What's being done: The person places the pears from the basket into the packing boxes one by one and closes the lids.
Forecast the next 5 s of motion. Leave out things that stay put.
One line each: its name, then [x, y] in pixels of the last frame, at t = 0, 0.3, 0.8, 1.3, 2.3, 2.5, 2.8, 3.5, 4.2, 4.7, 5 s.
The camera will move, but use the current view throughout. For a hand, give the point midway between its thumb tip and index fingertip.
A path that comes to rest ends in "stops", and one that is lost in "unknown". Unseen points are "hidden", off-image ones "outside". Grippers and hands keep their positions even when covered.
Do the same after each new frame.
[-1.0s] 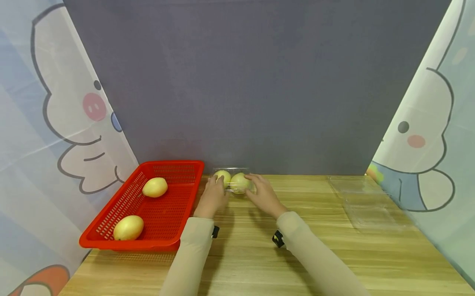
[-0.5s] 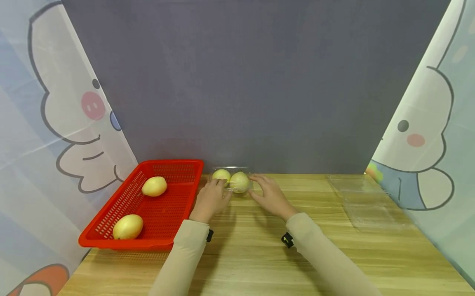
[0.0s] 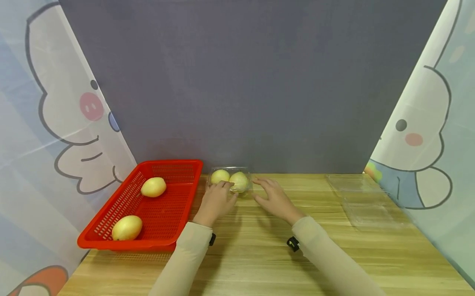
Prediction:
left hand: [234, 192] [241, 194] [252, 200] [268, 207] [291, 214] [296, 215] [304, 218] [308, 220] [310, 219] stops
right hand: [253, 190] [261, 191] [277, 196] [297, 197] [340, 199] [348, 199] [368, 203] [404, 209] [417, 213] unknown

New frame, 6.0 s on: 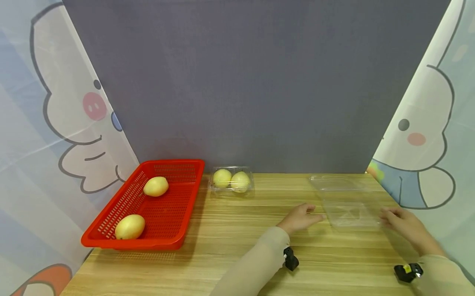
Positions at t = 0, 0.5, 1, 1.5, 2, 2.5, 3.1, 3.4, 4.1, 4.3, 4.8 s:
clear plastic clamshell box: [344, 201] [334, 201] [331, 202] [326, 201] [317, 200] [308, 200] [299, 199] [296, 199] [288, 198] stops
left hand: [324, 215] [325, 214] [322, 213] [316, 211] [305, 211] [295, 210] [285, 209] [280, 209] [270, 208] stops
right hand: [391, 214] [380, 213] [376, 214] [368, 211] [356, 213] [346, 214] [335, 213] [329, 213] [320, 214] stops

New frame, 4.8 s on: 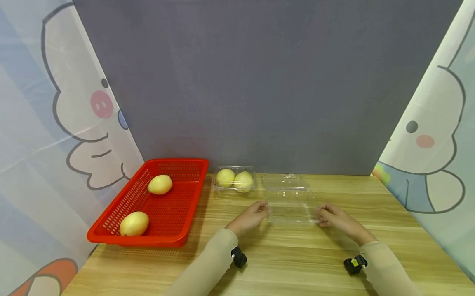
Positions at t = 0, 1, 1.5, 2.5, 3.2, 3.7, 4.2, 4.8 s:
left hand: [270, 209] [270, 209] [270, 209] [268, 206] [266, 204] [261, 195] [250, 188] [226, 180]
right hand: [320, 216] [318, 207] stops

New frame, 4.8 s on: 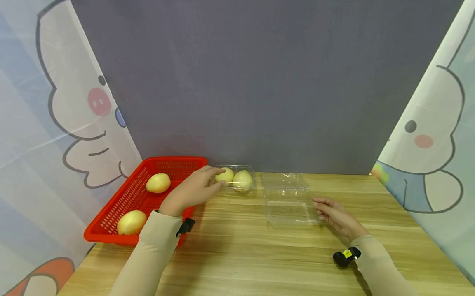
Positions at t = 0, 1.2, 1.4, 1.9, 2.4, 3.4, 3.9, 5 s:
yellow pear: [132, 223] [132, 223] [132, 223] [132, 223] [132, 223] [135, 224] [148, 221] [158, 219]
left hand: [225, 179] [173, 189] [164, 191] [151, 200] [134, 219] [130, 226] [141, 225] [159, 222]

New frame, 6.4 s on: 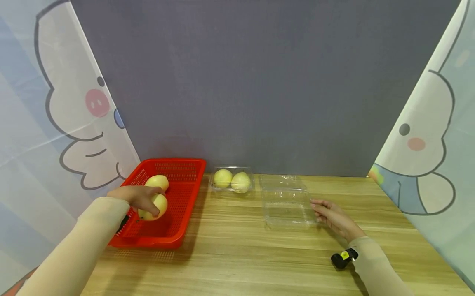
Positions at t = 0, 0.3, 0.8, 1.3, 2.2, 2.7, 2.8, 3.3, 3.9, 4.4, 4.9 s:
yellow pear: [153, 206] [152, 202] [157, 198] [166, 192] [185, 189] [198, 190] [200, 191] [216, 192] [237, 195] [249, 198] [263, 198]
left hand: [153, 210] [153, 205] [158, 200] [167, 194] [187, 192] [200, 193] [203, 193] [219, 194] [241, 197] [254, 200] [270, 200]

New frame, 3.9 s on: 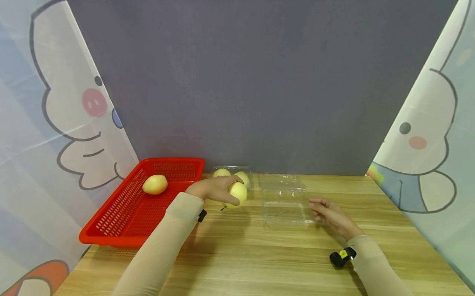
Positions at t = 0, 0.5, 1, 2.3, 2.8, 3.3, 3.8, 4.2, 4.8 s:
yellow pear: [235, 195] [247, 197] [261, 198] [294, 202] stops
left hand: [239, 196] [252, 199] [268, 199] [301, 201] [304, 201] [303, 203] stops

